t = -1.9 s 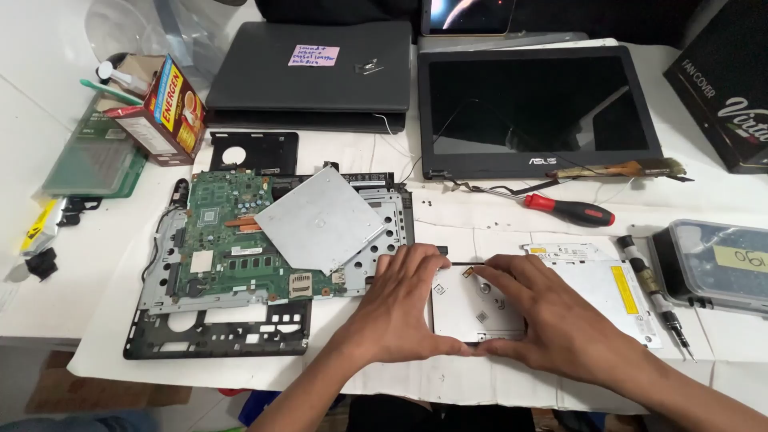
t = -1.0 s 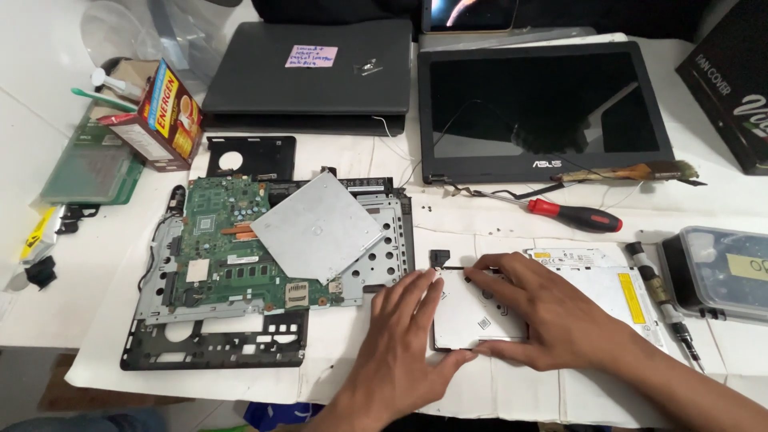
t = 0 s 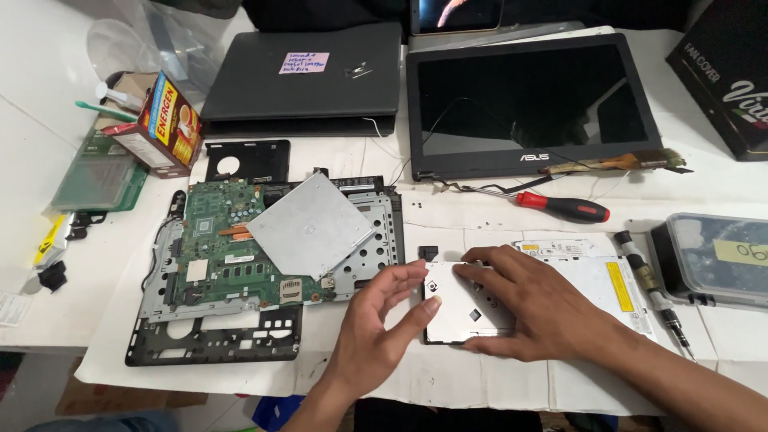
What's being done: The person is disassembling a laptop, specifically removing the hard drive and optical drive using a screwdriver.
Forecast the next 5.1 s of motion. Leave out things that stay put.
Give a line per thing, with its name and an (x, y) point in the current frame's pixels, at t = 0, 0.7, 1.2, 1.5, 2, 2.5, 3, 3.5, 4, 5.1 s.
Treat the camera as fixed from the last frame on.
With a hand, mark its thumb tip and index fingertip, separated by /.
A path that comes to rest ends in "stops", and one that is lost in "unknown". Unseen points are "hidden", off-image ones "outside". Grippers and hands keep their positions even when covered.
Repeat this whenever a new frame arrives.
perforated silver metal cover plate: (468, 304) (471, 303) (472, 305) (473, 308) (472, 309) (472, 303) (478, 302) (489, 270) (523, 214) (514, 209)
left hand: (434, 304)/(429, 272) (438, 283)/(432, 268) (436, 285)/(433, 272) (437, 291)/(439, 270) (437, 292)/(436, 272) (429, 286)/(429, 264) (432, 284)/(431, 264) (456, 257)/(451, 234) (490, 188)/(484, 171) (487, 185)/(479, 182)
right hand: (466, 347)/(457, 266) (469, 349)/(468, 268) (467, 352)/(470, 270) (470, 355)/(467, 270) (475, 356)/(459, 271) (492, 287)/(474, 255) (493, 276)/(474, 260) (511, 246)/(500, 227) (548, 193)/(547, 176) (517, 192)/(533, 186)

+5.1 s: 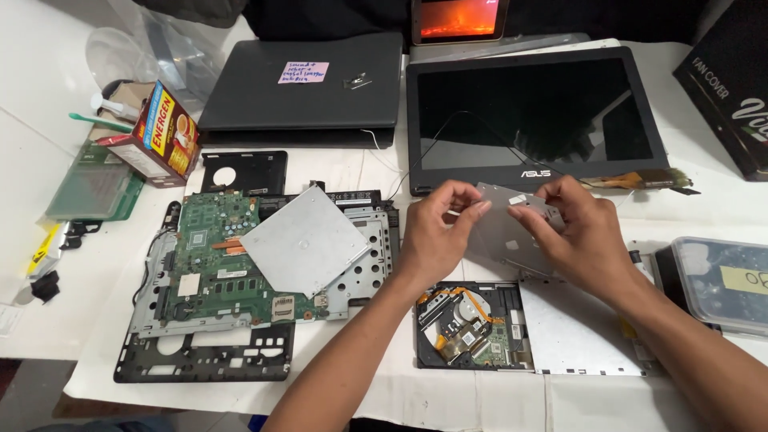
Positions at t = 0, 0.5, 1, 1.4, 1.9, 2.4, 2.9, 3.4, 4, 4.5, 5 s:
perforated silver metal cover plate: (514, 232) (513, 232) (515, 234) (520, 229) (526, 228) (557, 201) (559, 202) (557, 207) (547, 207) (535, 209) (539, 194)
left hand: (486, 206)/(478, 203) (490, 204)/(482, 206) (478, 203)/(475, 211) (476, 201)/(468, 213) (470, 201)/(467, 207) (462, 227)/(474, 210) (474, 252)/(484, 230) (485, 239)/(494, 240) (469, 245)/(477, 254) (472, 238)/(483, 239) (470, 228)/(486, 227)
right hand: (517, 213)/(534, 208) (526, 209)/(529, 213) (528, 215)/(531, 216) (527, 209)/(535, 209) (531, 202)/(542, 210) (582, 175)/(590, 189) (582, 178)/(590, 194) (581, 179)/(588, 195) (587, 179)/(582, 194) (585, 184)/(574, 200) (581, 187)/(578, 185)

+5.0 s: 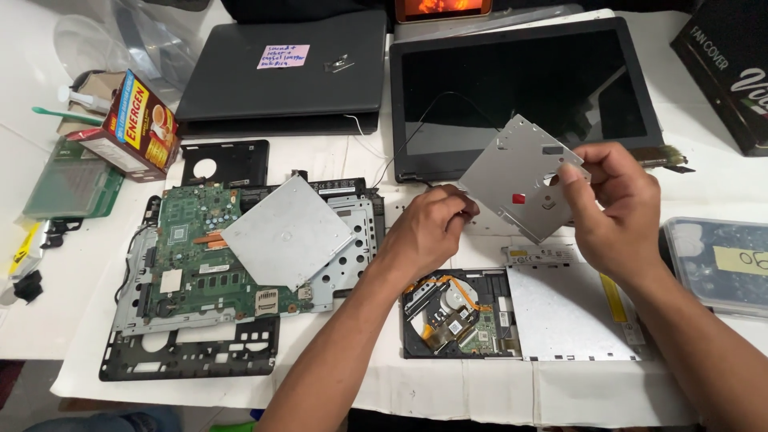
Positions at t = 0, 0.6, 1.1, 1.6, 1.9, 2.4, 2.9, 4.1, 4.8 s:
perforated silver metal cover plate: (522, 178) (567, 137) (569, 106) (549, 123) stops
left hand: (457, 215)/(473, 213) (463, 226)/(468, 214) (450, 225)/(465, 224) (442, 220)/(461, 214) (445, 233)/(468, 220) (454, 229)/(472, 218) (467, 219)/(476, 210) (446, 379)/(456, 313) (450, 375)/(459, 333)
right hand: (567, 169)/(565, 167) (612, 151)/(619, 145) (602, 111)/(594, 111) (602, 142)/(590, 125) (578, 152)/(571, 140) (522, 228)/(499, 211) (515, 375)/(507, 260) (512, 383)/(505, 272) (515, 381)/(512, 273)

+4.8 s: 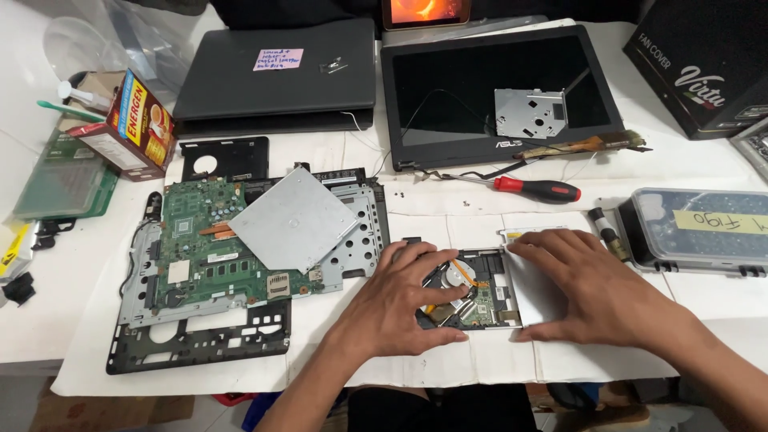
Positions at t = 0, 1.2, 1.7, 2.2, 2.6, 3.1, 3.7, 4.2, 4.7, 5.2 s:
taped silver precision screwdriver: (612, 241) (629, 256) (660, 203) (537, 175) (530, 140) (549, 231) (538, 243) (542, 238) (546, 232) (550, 236)
left hand: (461, 338)/(466, 300) (465, 343)/(468, 275) (467, 342)/(467, 278) (474, 342)/(461, 263) (476, 337)/(464, 269) (466, 351)/(438, 248) (459, 344)/(435, 242) (463, 341)/(442, 240) (468, 290)/(401, 209) (444, 272)/(413, 233)
right hand: (518, 343)/(509, 246) (656, 288)/(655, 258) (684, 236)/(667, 211) (528, 188)/(550, 220) (523, 150)/(510, 197) (491, 227)/(488, 222) (494, 245)/(489, 237) (490, 244)/(492, 239) (491, 235)/(498, 226) (490, 241)/(499, 224)

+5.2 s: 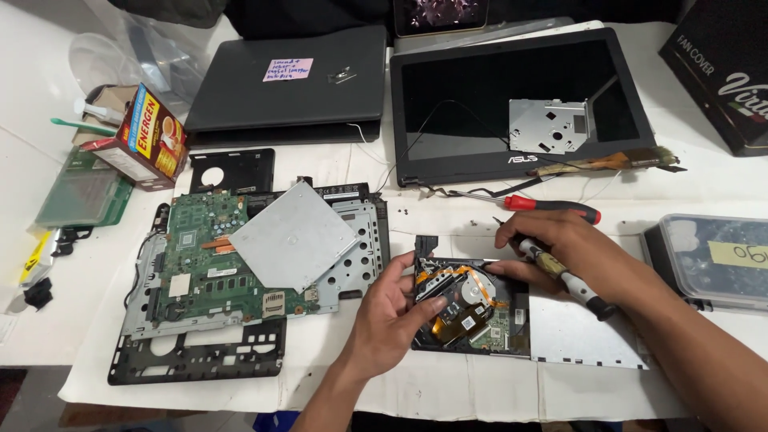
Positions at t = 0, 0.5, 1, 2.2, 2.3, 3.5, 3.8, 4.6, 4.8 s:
taped silver precision screwdriver: (557, 269) (566, 273) (562, 275) (561, 277) (560, 277) (565, 281) (565, 281) (562, 267) (573, 262)
left hand: (441, 301)/(415, 253) (439, 298)/(422, 253) (438, 298)/(424, 254) (423, 287)/(416, 253) (421, 287)/(418, 253) (419, 286)/(427, 260) (419, 287)/(423, 258) (468, 314)/(450, 268) (489, 333)/(464, 269)
right hand: (493, 268)/(503, 251) (498, 273)/(507, 260) (494, 277)/(503, 263) (492, 278)/(503, 265) (492, 279)/(503, 264) (496, 271)/(504, 267) (494, 272)/(504, 266) (501, 251)/(503, 233) (507, 246)/(511, 235)

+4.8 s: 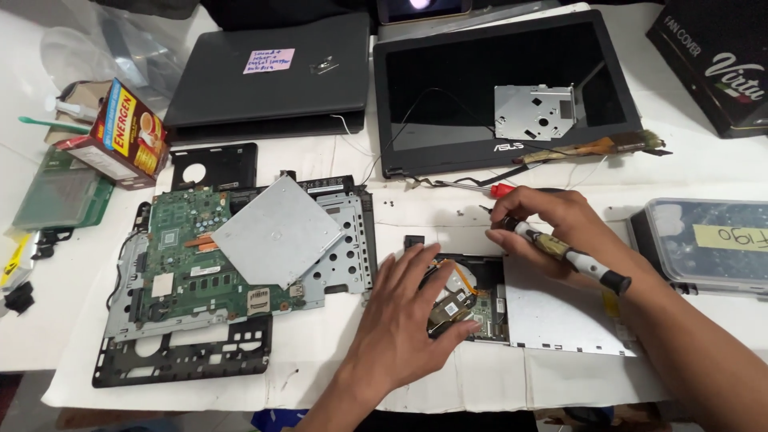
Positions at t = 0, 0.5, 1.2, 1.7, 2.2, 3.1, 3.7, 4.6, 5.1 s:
taped silver precision screwdriver: (558, 251) (581, 215) (546, 251) (531, 237) (529, 236) (512, 225) (491, 233) (490, 236) (497, 225)
left hand: (476, 324)/(450, 261) (471, 304)/(461, 245) (466, 288)/(467, 266) (448, 262)/(465, 273) (452, 263)/(468, 272) (455, 245)/(449, 249) (460, 207)/(458, 212) (454, 219)/(454, 213) (463, 215)/(462, 212)
right hand: (492, 236)/(496, 225) (501, 230)/(518, 244) (487, 278)/(505, 260) (488, 262)/(507, 234) (486, 261)/(508, 235) (471, 245)/(499, 179) (479, 238)/(485, 198) (499, 238)/(501, 205) (508, 214)/(506, 182)

